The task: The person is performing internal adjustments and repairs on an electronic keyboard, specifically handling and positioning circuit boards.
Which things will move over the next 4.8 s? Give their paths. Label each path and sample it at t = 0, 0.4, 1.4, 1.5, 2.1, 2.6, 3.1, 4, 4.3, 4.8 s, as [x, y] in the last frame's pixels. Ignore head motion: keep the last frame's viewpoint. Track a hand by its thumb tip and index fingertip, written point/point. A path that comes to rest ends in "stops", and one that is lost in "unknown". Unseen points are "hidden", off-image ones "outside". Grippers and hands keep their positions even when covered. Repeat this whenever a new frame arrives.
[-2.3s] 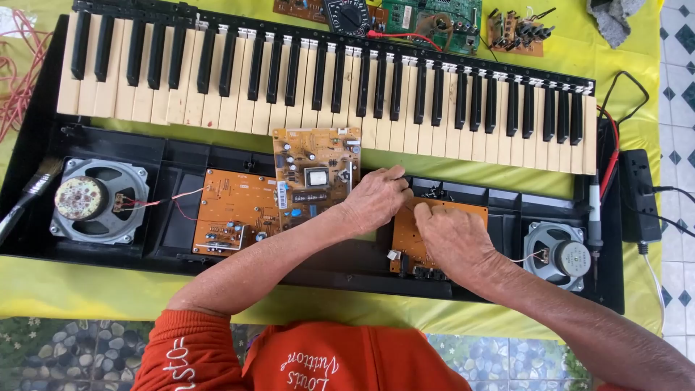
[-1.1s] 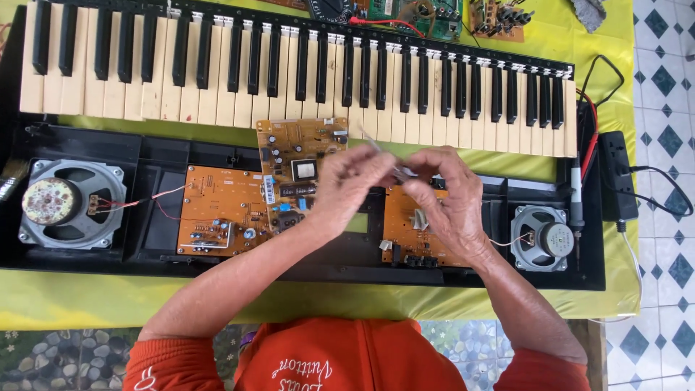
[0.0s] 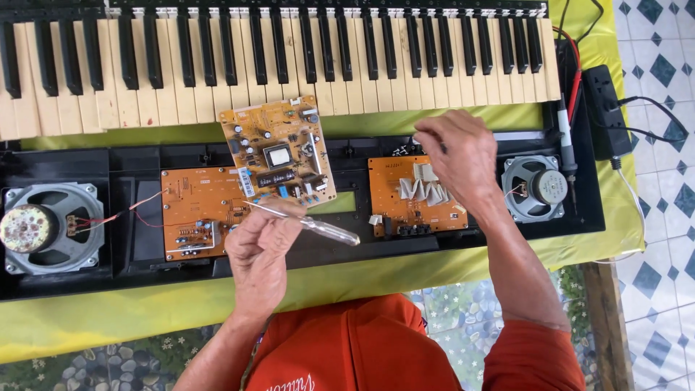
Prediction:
clear-handled tester screwdriver: [309, 224] [407, 262] [521, 239] [521, 240] [518, 242] [521, 243] [515, 240] [500, 225] [501, 225] [511, 225]
left hand: [295, 219]/[304, 212] [383, 258]/[389, 247] [410, 248]/[415, 231] [405, 243]/[416, 229] [405, 238]/[414, 233] [403, 240]/[412, 234] [437, 228]/[455, 215] [482, 229]/[473, 226] [480, 237]/[471, 228] [486, 242]/[477, 225]
right hand: [416, 132]/[417, 131] [408, 290]/[408, 250] [509, 228]/[509, 230] [509, 229]/[509, 230] [506, 232]/[503, 232] [508, 233]/[507, 234] [501, 233]/[504, 225] [546, 219]/[531, 213] [542, 207]/[514, 214] [567, 212]/[539, 199]

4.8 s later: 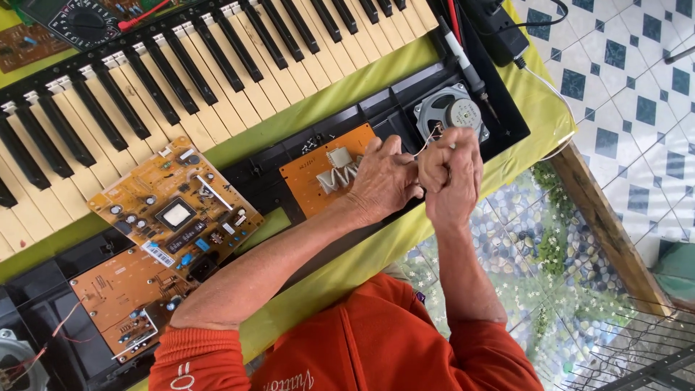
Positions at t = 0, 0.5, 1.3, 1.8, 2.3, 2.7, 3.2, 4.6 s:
clear-handled tester screwdriver: [428, 179] [437, 172] [424, 178] [425, 181] [426, 181] [427, 184] [446, 187] [421, 154]
left hand: [425, 195]/[409, 184] [429, 192]/[406, 182] [399, 185]/[401, 188] [397, 187]/[401, 187] [399, 187]/[401, 183] [392, 183]/[399, 185] [395, 183]/[400, 186] [299, 134]/[295, 133]
right hand: [468, 146]/[443, 142] [423, 167]/[434, 149] [424, 176]/[430, 157] [424, 181]/[423, 165] [422, 182]/[421, 168] [425, 185]/[424, 170] [449, 183]/[456, 170] [407, 152]/[402, 137]

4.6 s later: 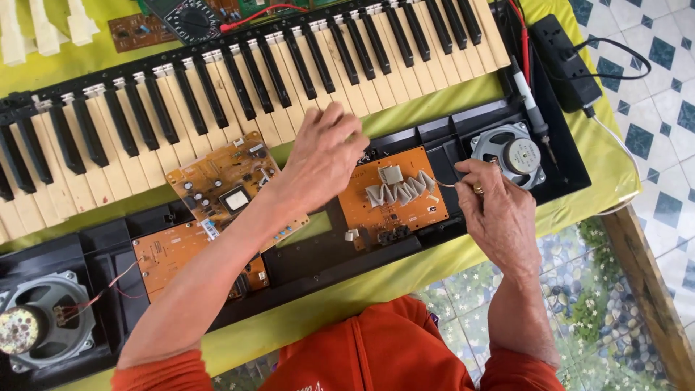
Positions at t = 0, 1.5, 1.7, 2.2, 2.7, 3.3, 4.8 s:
clear-handled tester screwdriver: [478, 188] [468, 202] [473, 198] [424, 187] [401, 173] [398, 170] [353, 171]
left hand: [361, 148]/[357, 147] [362, 259]/[356, 235] [364, 260]/[355, 233] [355, 260]/[357, 234] [346, 257]/[354, 246] [355, 267]/[360, 236] [376, 274]/[364, 231]
right hand: [463, 183]/[461, 168] [438, 179]/[438, 175] [434, 174]/[435, 166] [371, 181]/[384, 168] [388, 167]/[387, 164] [390, 164]/[388, 165] [349, 177]/[347, 165]

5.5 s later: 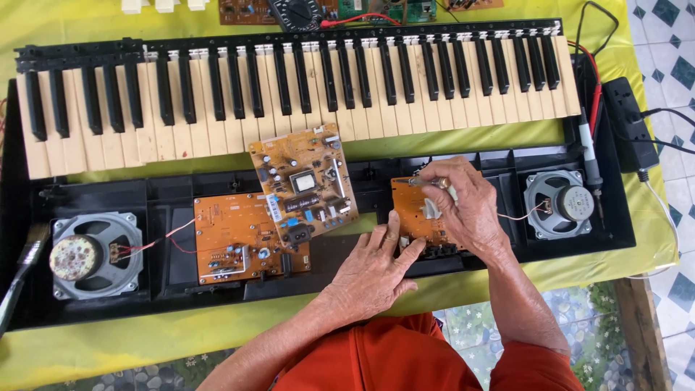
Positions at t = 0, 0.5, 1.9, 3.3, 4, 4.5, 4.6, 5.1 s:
clear-handled tester screwdriver: [428, 181] [416, 176] [413, 173] [424, 171] [425, 169] [415, 179] [418, 175] [422, 168]
left hand: [414, 285]/[420, 240] [411, 290]/[420, 243] [415, 286]/[416, 242] [413, 256]/[401, 213] [413, 246]/[403, 211] stops
right hand: [425, 187]/[426, 177] [415, 174]/[413, 167] [408, 171]/[406, 169] [411, 174]/[410, 166] [417, 170]/[417, 163] [408, 177]/[407, 176] [415, 172]/[415, 169] [415, 169]/[416, 160]

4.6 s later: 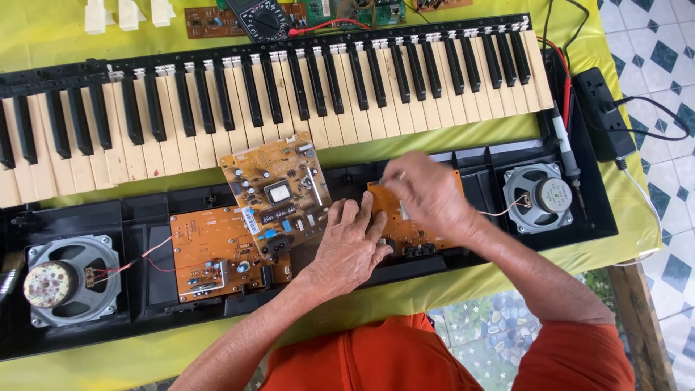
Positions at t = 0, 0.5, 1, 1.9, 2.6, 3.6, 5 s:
clear-handled tester screwdriver: [391, 179] [395, 172] [398, 165] [396, 165] [451, 159] [442, 151] [377, 177]
right hand: [388, 177]/[388, 173] [389, 173]/[388, 164] [387, 169]/[387, 160] [389, 168]/[391, 163] [409, 172]/[415, 170] [403, 174]/[406, 167] [376, 182]/[380, 181]

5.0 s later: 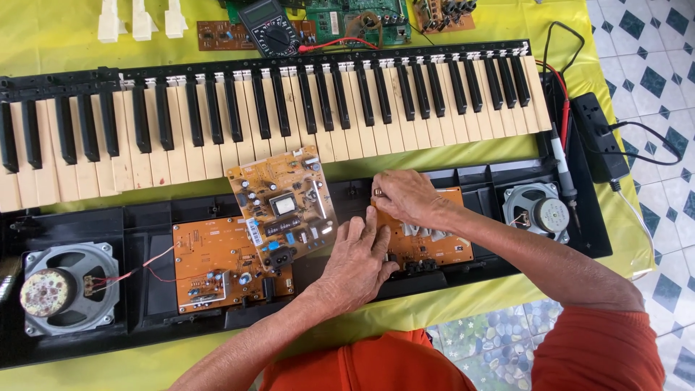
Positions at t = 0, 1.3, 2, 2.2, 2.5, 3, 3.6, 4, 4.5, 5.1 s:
clear-handled tester screwdriver: [380, 192] [408, 200] [408, 200] [407, 200] [407, 201] [388, 195] hidden hidden hidden [386, 195]
right hand: [379, 197]/[383, 196] [389, 208]/[391, 199] [388, 205]/[385, 194] [389, 205]/[386, 195] [387, 204]/[384, 194] [380, 198]/[376, 189] [360, 196]/[359, 185] [373, 194]/[378, 185] [371, 193]/[380, 178] [378, 202]/[368, 193]

